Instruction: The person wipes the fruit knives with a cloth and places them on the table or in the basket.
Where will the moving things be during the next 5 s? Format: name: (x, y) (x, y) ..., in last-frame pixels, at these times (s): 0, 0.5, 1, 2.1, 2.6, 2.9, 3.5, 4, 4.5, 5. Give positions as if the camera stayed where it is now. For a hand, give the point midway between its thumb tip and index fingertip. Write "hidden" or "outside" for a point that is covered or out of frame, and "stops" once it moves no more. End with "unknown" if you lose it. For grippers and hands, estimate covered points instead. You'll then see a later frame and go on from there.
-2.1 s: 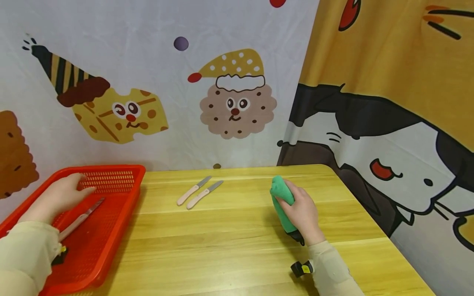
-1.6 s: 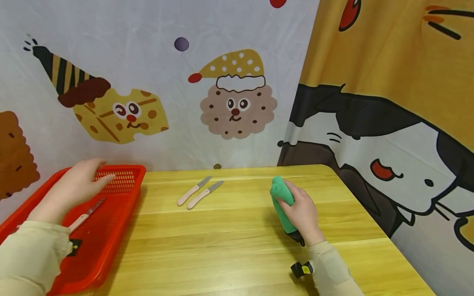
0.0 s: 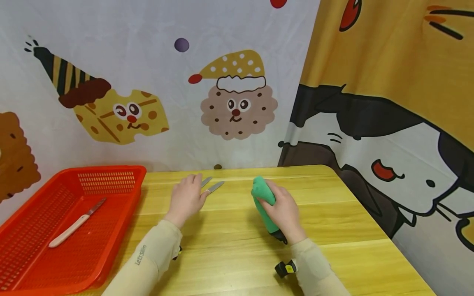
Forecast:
green cloth: (264, 201) (258, 205) (259, 205) (261, 203) (262, 203) (262, 202) (264, 195) (264, 188) (251, 189) (242, 189)
fruit knife with pale handle: (208, 192) (209, 192) (209, 192) (207, 192) (210, 188) (213, 184) (217, 179) (223, 177) (229, 185) (229, 197)
left hand: (205, 186) (208, 190) (209, 196) (206, 195) (206, 195) (211, 189) (219, 182) (225, 182) (231, 191) (233, 200)
right hand: (263, 190) (256, 194) (257, 194) (260, 193) (261, 192) (261, 192) (263, 184) (262, 179) (250, 183) (242, 186)

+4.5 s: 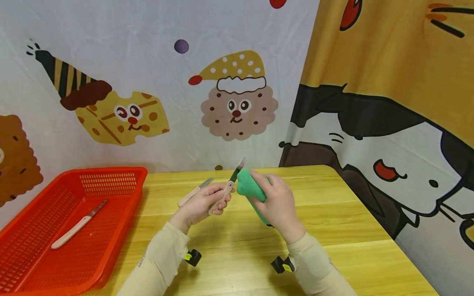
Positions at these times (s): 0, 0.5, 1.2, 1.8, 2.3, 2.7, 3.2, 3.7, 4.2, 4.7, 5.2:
green cloth: (251, 190) (243, 190) (255, 177) (261, 172) (263, 171) (251, 178) (240, 185) (238, 188) (241, 185) (248, 180) (257, 177)
fruit knife with pale handle: (230, 186) (230, 198) (233, 196) (233, 196) (230, 193) (230, 191) (227, 197) (226, 201) (229, 198) stops
left hand: (231, 192) (234, 201) (235, 202) (235, 202) (232, 199) (233, 196) (232, 197) (232, 199) (234, 201) (234, 204) (233, 207)
right hand: (250, 184) (243, 187) (255, 173) (261, 167) (263, 166) (250, 174) (241, 182) (239, 185) (240, 184) (249, 178) (256, 173)

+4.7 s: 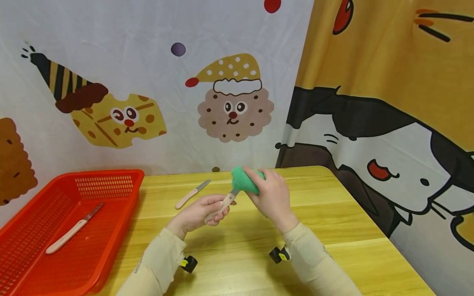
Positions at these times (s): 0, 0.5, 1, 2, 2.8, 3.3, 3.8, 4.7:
green cloth: (245, 181) (254, 178) (258, 174) (238, 190) (239, 190) (252, 181) (263, 176) (274, 184)
right hand: (246, 179) (253, 174) (259, 171) (238, 188) (238, 188) (252, 177) (263, 172) (273, 176)

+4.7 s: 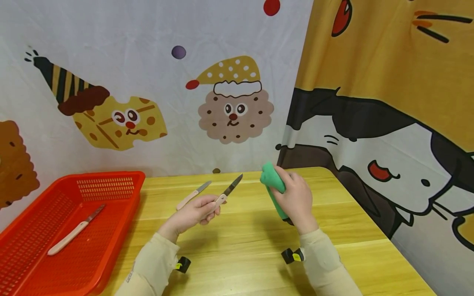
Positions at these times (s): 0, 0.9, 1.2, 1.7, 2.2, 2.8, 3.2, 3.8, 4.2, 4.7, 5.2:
green cloth: (274, 185) (272, 190) (270, 191) (250, 196) (237, 194) (242, 189) (254, 183) (261, 182) (255, 185) (241, 191) (238, 192)
fruit knife with pale handle: (221, 198) (214, 181) (213, 180) (218, 182) (222, 184) (224, 184) (225, 184) (224, 186) stops
left hand: (222, 207) (212, 188) (209, 186) (210, 187) (214, 188) (217, 188) stops
right hand: (273, 177) (272, 183) (269, 184) (249, 190) (236, 189) (241, 183) (254, 176) (262, 174) (255, 178) (240, 186) (237, 187)

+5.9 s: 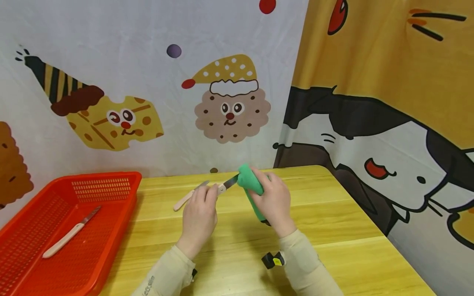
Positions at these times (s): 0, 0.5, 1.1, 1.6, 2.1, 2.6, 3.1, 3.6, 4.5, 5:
green cloth: (250, 185) (256, 184) (244, 190) (233, 194) (235, 192) (243, 189) (253, 185) (262, 184) (268, 194) (268, 194)
fruit knife with pale handle: (221, 188) (219, 189) (220, 188) (217, 191) (218, 191) (220, 191) (219, 192) (212, 187) (193, 167) (156, 161)
left hand: (215, 191) (213, 193) (213, 193) (215, 192) (215, 194) (215, 195) (214, 196) (207, 193) (187, 175) (152, 168)
right hand: (251, 178) (256, 177) (243, 183) (231, 188) (233, 187) (242, 182) (253, 177) (263, 176) (268, 183) (267, 185)

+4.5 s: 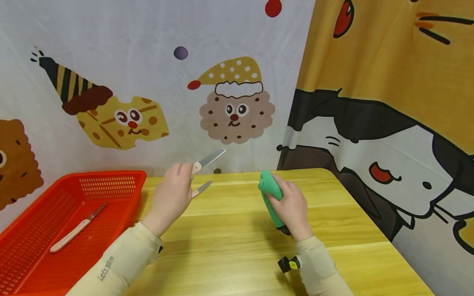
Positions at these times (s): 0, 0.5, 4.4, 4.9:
fruit knife with pale handle: (197, 167) (161, 160) hidden (102, 217)
left hand: (191, 174) (157, 167) unknown

